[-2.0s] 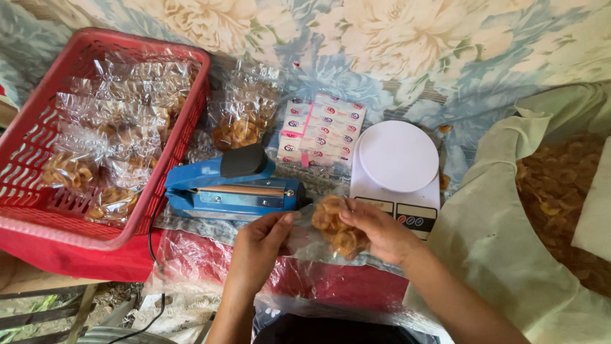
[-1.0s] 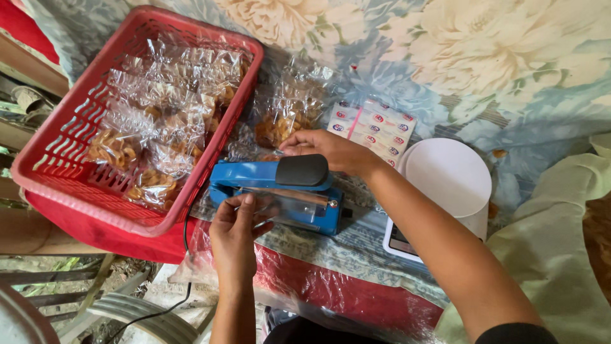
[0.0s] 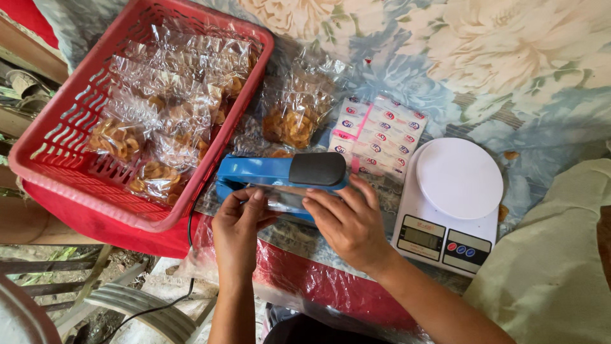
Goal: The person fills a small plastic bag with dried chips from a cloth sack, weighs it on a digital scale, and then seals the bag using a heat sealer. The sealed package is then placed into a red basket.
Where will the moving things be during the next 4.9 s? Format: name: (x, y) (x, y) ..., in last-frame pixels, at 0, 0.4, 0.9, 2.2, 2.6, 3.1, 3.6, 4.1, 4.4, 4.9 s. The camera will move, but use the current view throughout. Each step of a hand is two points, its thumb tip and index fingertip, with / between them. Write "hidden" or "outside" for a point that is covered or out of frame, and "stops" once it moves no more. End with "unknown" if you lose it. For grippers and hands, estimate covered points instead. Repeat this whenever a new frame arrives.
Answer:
left hand: (257, 194)/(262, 194) (250, 193)/(258, 196) (250, 195)/(257, 199) (273, 207)/(282, 208) (273, 208)/(282, 208) (276, 206)/(284, 207) (277, 205)/(286, 207) (276, 206)/(285, 207) (276, 207)/(284, 207) (275, 209)/(283, 212)
right hand: (313, 213)/(308, 202) (312, 221)/(303, 208) (315, 223)/(301, 212) (337, 241)/(328, 223) (342, 224)/(335, 199) (256, 139)/(253, 123) (276, 164)/(268, 143) (286, 170)/(278, 155) (291, 171)/(280, 156) (293, 175)/(279, 152)

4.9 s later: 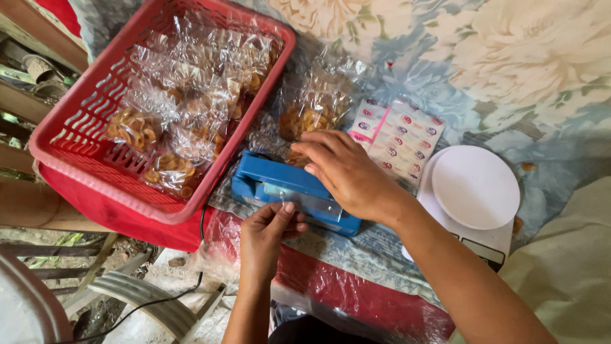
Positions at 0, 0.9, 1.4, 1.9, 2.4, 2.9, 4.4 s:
small clear plastic bag of chips: (302, 196) (301, 196) (302, 190) (303, 186) (304, 185) (305, 184) (302, 188)
right hand: (310, 172)/(298, 148) (310, 173)/(298, 150) (289, 153)/(292, 137) (336, 135)/(338, 148) (327, 146)/(319, 147) (333, 141)/(325, 138) (341, 141)/(336, 133)

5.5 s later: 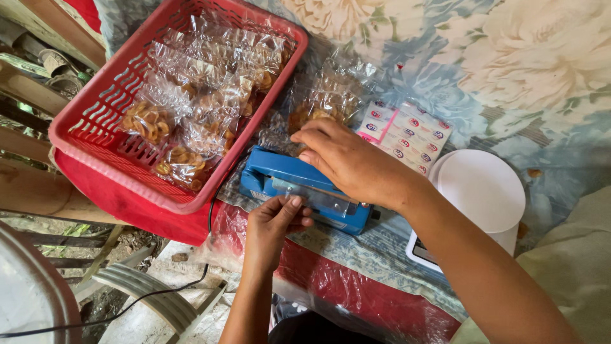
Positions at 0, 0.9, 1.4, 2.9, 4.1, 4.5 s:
right hand: (305, 160)/(296, 140) (313, 168)/(302, 145) (313, 167)/(303, 143) (285, 138)/(286, 121) (335, 150)/(323, 135) (336, 148)/(327, 136)

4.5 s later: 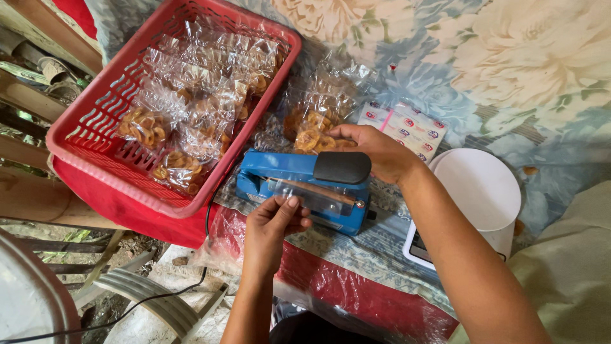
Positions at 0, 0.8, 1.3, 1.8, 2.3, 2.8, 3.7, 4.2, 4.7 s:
small clear plastic bag of chips: (311, 183) (311, 184) (310, 188) (308, 190) (308, 191) (308, 193) stops
right hand: (332, 151)/(323, 139) (326, 153)/(320, 136) (333, 152)/(321, 146) (346, 194)/(348, 173) (334, 217)/(335, 207) (281, 153)/(283, 128) (307, 170)/(300, 149) (308, 168)/(303, 139) (308, 167)/(305, 138)

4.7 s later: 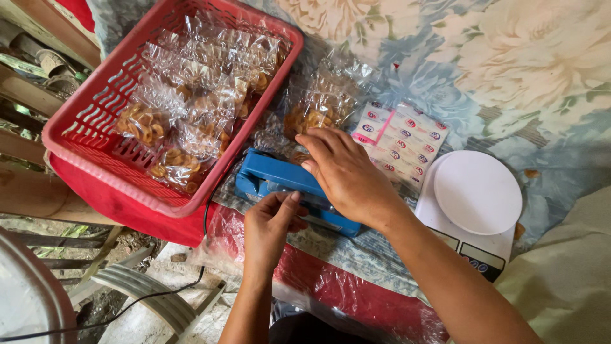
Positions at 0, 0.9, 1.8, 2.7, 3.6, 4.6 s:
small clear plastic bag of chips: (306, 196) (304, 197) (307, 191) (305, 186) (453, 178) (458, 194)
left hand: (294, 195)/(299, 202) (295, 195)/(300, 201) (293, 194)/(300, 197) (290, 187)/(298, 192) (436, 221)/(403, 161) (442, 177)/(449, 166)
right hand: (306, 167)/(303, 138) (306, 168)/(303, 141) (302, 96)/(296, 65) (323, 206)/(322, 189) (521, 148)/(509, 150) (478, 192)/(468, 177)

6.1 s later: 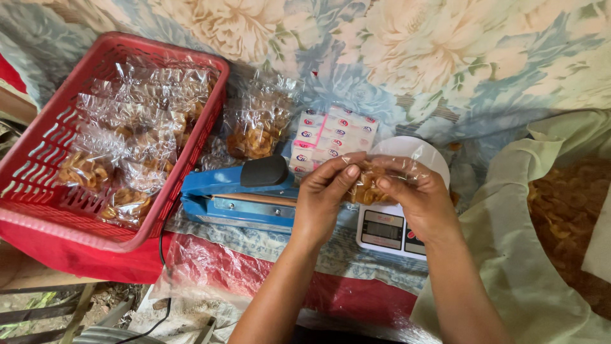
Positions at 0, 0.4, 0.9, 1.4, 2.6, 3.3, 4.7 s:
small clear plastic bag of chips: (377, 182) (383, 178) (381, 177) (370, 176) (373, 185) (383, 187) (219, 146)
left hand: (355, 170)/(361, 156) (360, 179)/(366, 162) (356, 179)/(360, 164) (345, 168)/(348, 155) (351, 176)/(358, 164) (356, 186)/(360, 172) (175, 128)/(184, 119)
right hand: (384, 182)/(378, 165) (387, 184)/(383, 168) (383, 182)/(377, 167) (385, 178)/(379, 160) (383, 186)/(377, 170) (393, 192)/(390, 178) (440, 158)/(424, 156)

